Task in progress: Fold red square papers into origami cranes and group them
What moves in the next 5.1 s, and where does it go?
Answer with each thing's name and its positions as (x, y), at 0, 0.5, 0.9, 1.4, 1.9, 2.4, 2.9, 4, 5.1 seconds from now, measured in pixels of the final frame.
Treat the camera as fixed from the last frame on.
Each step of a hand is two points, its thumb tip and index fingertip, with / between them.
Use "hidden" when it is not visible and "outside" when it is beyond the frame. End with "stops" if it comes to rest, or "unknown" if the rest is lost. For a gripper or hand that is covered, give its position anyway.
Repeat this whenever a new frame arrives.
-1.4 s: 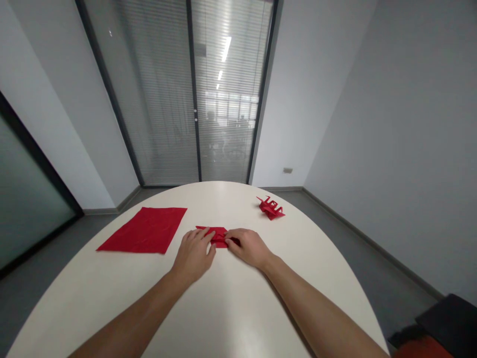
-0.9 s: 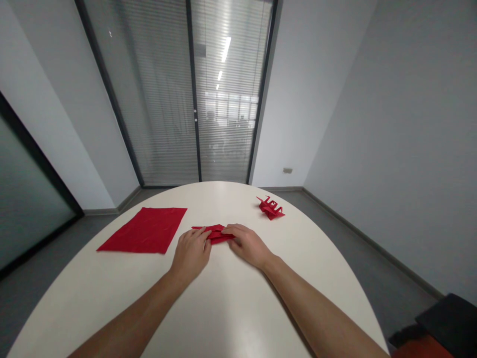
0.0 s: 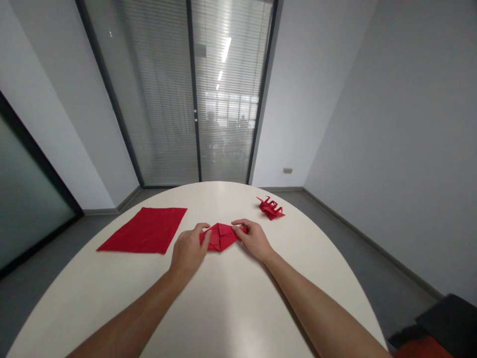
left hand: (208, 231)/(208, 227) (212, 241)/(216, 236) (212, 241)/(217, 237) (213, 241)/(217, 233) (214, 241)/(216, 235) (219, 248)/(222, 238) (219, 252)/(224, 239) (223, 257)/(223, 241) (219, 252)/(216, 252)
right hand: (234, 227)/(231, 225) (234, 230)/(231, 230) (228, 233)/(225, 237) (229, 240)/(226, 236) (231, 237)/(231, 223) (232, 237)/(228, 234) (235, 235)/(228, 224) (236, 227)/(237, 235) (237, 225)/(230, 229)

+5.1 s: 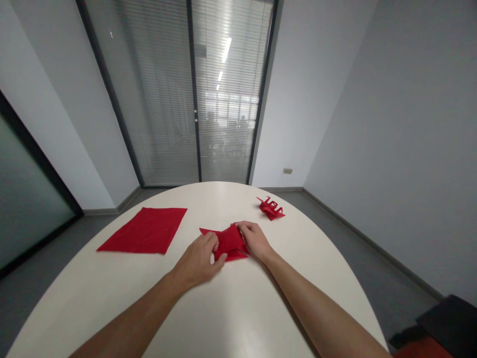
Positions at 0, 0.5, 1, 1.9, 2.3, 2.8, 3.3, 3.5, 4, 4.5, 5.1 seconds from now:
partly folded red origami paper: (228, 243) (226, 241) (223, 242) (222, 242) (219, 239) (218, 236) stops
left hand: (221, 253)/(218, 253) (214, 247)/(216, 253) (209, 241)/(209, 223) (206, 241)/(215, 224) (203, 235)/(206, 219) (206, 229)/(206, 221) (208, 227)/(202, 214) (207, 226)/(201, 214) (212, 228)/(207, 223) (200, 224)/(202, 221) (198, 225)/(201, 221)
right hand: (238, 226)/(231, 230) (232, 237)/(235, 220) (226, 240)/(226, 228) (227, 249)/(224, 226) (227, 248)/(222, 232) (225, 243)/(221, 229) (221, 250)/(220, 231) (227, 245)/(223, 228) (229, 246)/(223, 228) (230, 246)/(219, 228) (232, 242)/(219, 234)

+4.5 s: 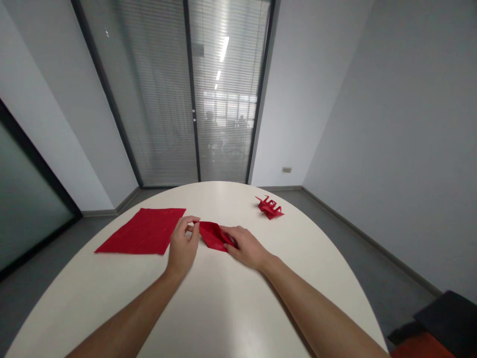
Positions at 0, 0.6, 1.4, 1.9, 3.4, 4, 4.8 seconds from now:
partly folded red origami paper: (214, 236) (213, 236) (219, 236) (219, 236) (221, 248) (222, 253) (217, 235)
left hand: (197, 223)/(199, 221) (195, 225)/(198, 221) (204, 230)/(211, 226) (203, 231)/(210, 227) (211, 236)/(212, 231) (213, 244)/(224, 229) (212, 250)/(218, 231)
right hand: (228, 246)/(216, 227) (230, 242)/(216, 233) (228, 237)/(226, 228) (225, 239)/(226, 230) (227, 240)/(223, 234) (226, 243)/(218, 240) (220, 249)/(216, 228)

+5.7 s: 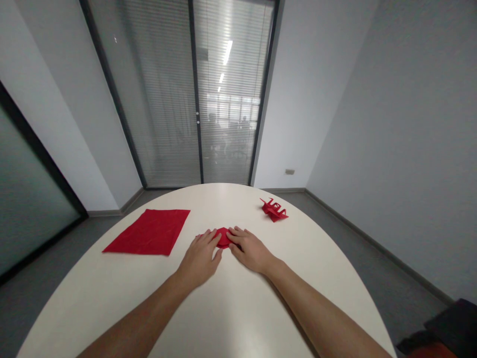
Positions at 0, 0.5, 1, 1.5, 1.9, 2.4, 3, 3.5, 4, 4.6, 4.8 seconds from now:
left hand: (219, 249)/(222, 235) (217, 243)/(218, 246) (214, 244)/(224, 244) (218, 246)/(222, 238) (219, 251)/(225, 237) (221, 254)/(227, 240) (220, 256)/(229, 241) (224, 256)/(232, 244) (220, 254)/(232, 245) (224, 253)/(230, 239) (219, 250)/(231, 239)
right hand: (231, 245)/(223, 237) (231, 242)/(225, 244) (235, 244)/(224, 244) (233, 249)/(224, 250) (236, 245)/(224, 245) (234, 243)/(223, 237) (233, 240)/(223, 234) (232, 246)/(223, 232) (225, 269)/(224, 233) (234, 251)/(227, 231) (236, 245)/(229, 238)

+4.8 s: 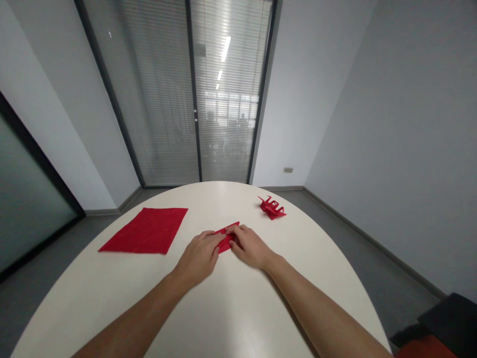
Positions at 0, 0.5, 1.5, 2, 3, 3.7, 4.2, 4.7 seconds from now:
left hand: (216, 247)/(228, 236) (222, 250)/(226, 244) (214, 238)/(218, 240) (215, 240)/(219, 240) (212, 240)/(212, 244) (213, 241)/(218, 241) (217, 245)/(222, 243) (215, 243)/(219, 246)
right hand: (233, 242)/(226, 236) (230, 246)/(222, 239) (235, 240)/(225, 238) (233, 237)/(226, 236) (235, 240)/(227, 227) (229, 243)/(221, 240) (227, 248)/(219, 243) (230, 238)/(225, 241)

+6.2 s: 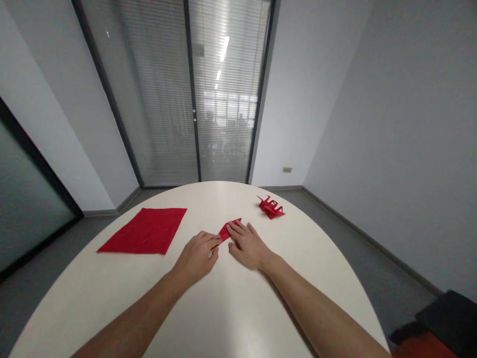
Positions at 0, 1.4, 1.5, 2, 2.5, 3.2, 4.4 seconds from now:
right hand: (230, 245)/(226, 227) (240, 242)/(223, 227) (239, 240)/(224, 231) (232, 243)/(226, 237) (228, 244)/(222, 233) (226, 246)/(223, 242) (224, 249)/(221, 235)

